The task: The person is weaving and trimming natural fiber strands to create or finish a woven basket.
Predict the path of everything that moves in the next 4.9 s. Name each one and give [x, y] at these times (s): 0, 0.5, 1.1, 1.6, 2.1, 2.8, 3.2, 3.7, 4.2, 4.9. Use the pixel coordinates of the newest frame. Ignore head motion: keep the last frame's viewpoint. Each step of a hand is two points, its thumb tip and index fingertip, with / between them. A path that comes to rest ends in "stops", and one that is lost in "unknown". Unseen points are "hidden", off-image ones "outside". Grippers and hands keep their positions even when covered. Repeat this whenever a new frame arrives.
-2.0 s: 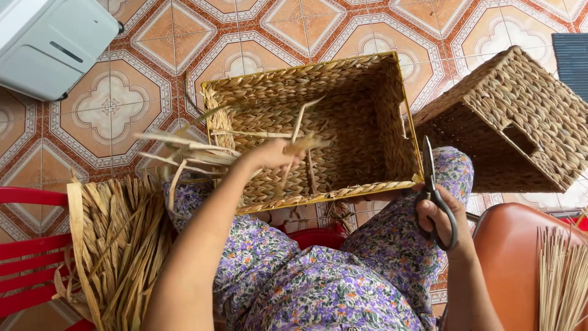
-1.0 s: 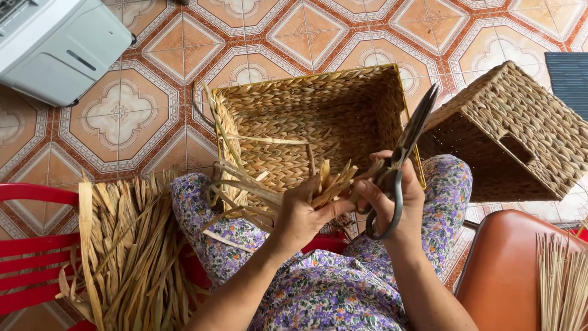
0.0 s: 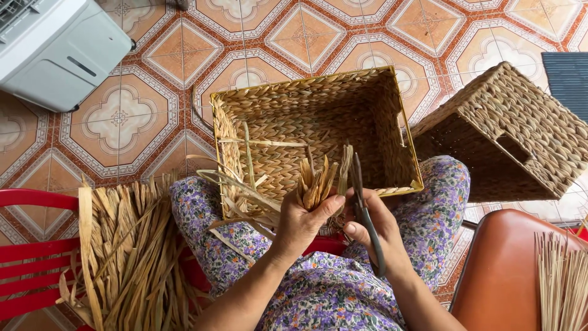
black-handled metal scissors: [362, 211] [356, 207] [404, 191] [407, 196] [403, 199] [362, 203] [357, 207] [371, 184] [389, 225] [391, 188]
bunch of dried fiber strands: [305, 198] [305, 199] [178, 141] [281, 156] [278, 165] [301, 179] [312, 189] [288, 177] [293, 183] [293, 186]
left hand: [338, 199]/[338, 202] [339, 202]/[339, 204] [212, 131]/[228, 127] [311, 170]/[312, 171] [305, 179]/[310, 178] [333, 175]/[333, 173] [341, 189]/[340, 188] [317, 175]/[327, 173] [306, 162]/[312, 163] [311, 174]/[316, 176]
right hand: [347, 225]/[348, 196] [341, 223]/[342, 204] [389, 201]/[383, 190] [395, 206]/[388, 196] [391, 208]/[386, 197] [344, 217]/[347, 190] [340, 220]/[343, 196] [346, 203]/[355, 176] [353, 233]/[361, 211] [382, 195]/[382, 172]

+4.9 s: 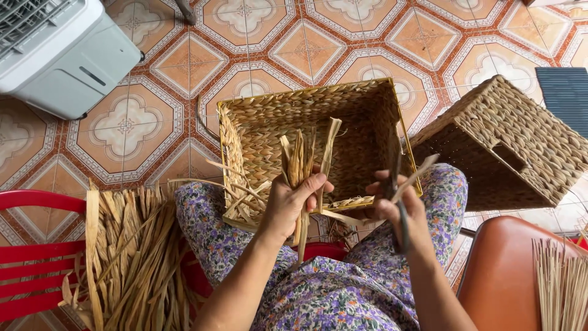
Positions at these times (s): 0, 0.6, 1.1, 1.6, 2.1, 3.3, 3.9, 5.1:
black-handled metal scissors: [395, 191] [369, 196] [360, 200] [368, 195] [410, 188] [396, 192] [359, 211] [439, 194]
bunch of dried fiber strands: [300, 187] [310, 195] [320, 201] [311, 198] [123, 99] [250, 145] [313, 188] [297, 193]
left hand: [318, 175]/[322, 178] [330, 185]/[336, 192] [342, 193]/[346, 200] [326, 189]/[330, 196] [181, 88]/[180, 97] [278, 157]/[280, 156] [338, 185]/[337, 188] [325, 195]/[324, 198]
right hand: [386, 198]/[386, 176] [358, 206]/[355, 182] [345, 207]/[341, 190] [356, 204]/[352, 194] [406, 190]/[394, 182] [384, 197]/[378, 187] [341, 223]/[346, 195] [432, 229]/[423, 176]

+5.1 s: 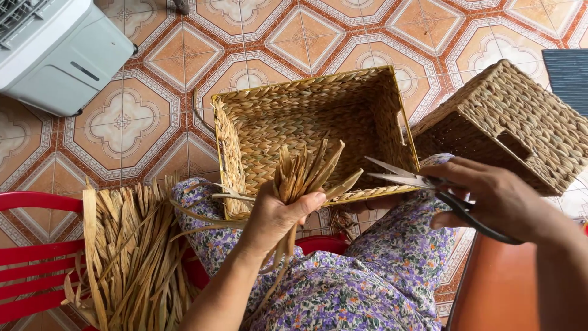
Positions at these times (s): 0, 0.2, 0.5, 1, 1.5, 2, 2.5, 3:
black-handled metal scissors: [436, 188] [440, 187] [434, 193] [431, 197] [428, 198] [429, 200] [406, 194] [435, 183]
bunch of dried fiber strands: [290, 193] [289, 193] [290, 196] [290, 197] [290, 198] [291, 196] [303, 199] [276, 199]
left hand: [318, 195]/[318, 197] [320, 197]/[320, 193] [323, 202]/[323, 197] [323, 205]/[324, 194] [323, 205]/[324, 198] [325, 204]/[326, 195] [332, 199]/[330, 192] [314, 208]/[306, 207]
right hand: [430, 225]/[420, 170] [442, 227]/[420, 169] [437, 229]/[414, 178] [439, 233]/[412, 179] [432, 234]/[411, 179] [434, 229]/[418, 184] [385, 211]/[394, 172] [430, 210]/[428, 161]

